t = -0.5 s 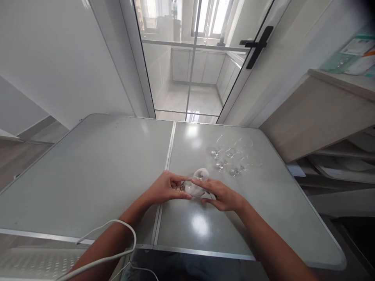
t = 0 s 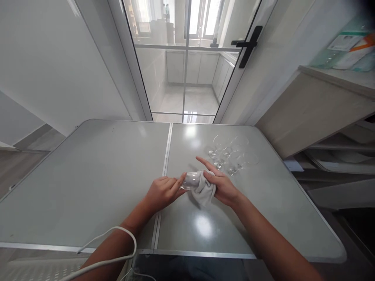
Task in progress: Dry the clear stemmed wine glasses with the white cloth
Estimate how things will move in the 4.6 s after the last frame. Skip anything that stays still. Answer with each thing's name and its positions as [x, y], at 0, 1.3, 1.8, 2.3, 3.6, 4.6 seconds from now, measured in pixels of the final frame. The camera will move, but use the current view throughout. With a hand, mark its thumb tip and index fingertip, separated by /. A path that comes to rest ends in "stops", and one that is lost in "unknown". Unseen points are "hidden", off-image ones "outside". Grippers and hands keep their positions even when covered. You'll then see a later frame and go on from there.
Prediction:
clear stemmed wine glass: [189, 181] [191, 178] [185, 172] [187, 181] [183, 174] [183, 172]
white cloth: [203, 189] [217, 164] [197, 174] [202, 167] [191, 183] [197, 177]
left hand: [186, 190]/[188, 176] [188, 188]/[187, 175] [185, 180]/[172, 182] [187, 187]/[183, 190] [184, 179]/[178, 171] [183, 177]/[180, 163]
right hand: [203, 172]/[197, 158] [220, 167]/[215, 156] [206, 171]/[196, 159] [192, 186]/[183, 180] [186, 183]/[189, 183] [191, 181]/[189, 179]

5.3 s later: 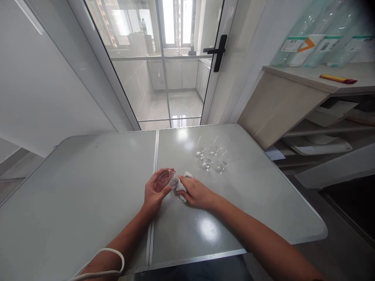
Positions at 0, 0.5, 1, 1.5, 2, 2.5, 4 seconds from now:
clear stemmed wine glass: [168, 180] [165, 183] [173, 192] [174, 191] [169, 183] [170, 182] [197, 161]
white cloth: [183, 187] [183, 176] [188, 176] [189, 177] [191, 179] [194, 206] hidden
left hand: [171, 186]/[167, 170] [169, 195]/[160, 176] [178, 204]/[171, 186] [179, 201]/[171, 183] [173, 194]/[163, 175] [174, 188]/[165, 169] [172, 181]/[175, 178]
right hand: [178, 191]/[174, 184] [188, 169]/[182, 171] [183, 176]/[183, 174] [186, 177]/[186, 177] [189, 178]/[192, 183] [194, 202]/[177, 194] [204, 180]/[196, 181]

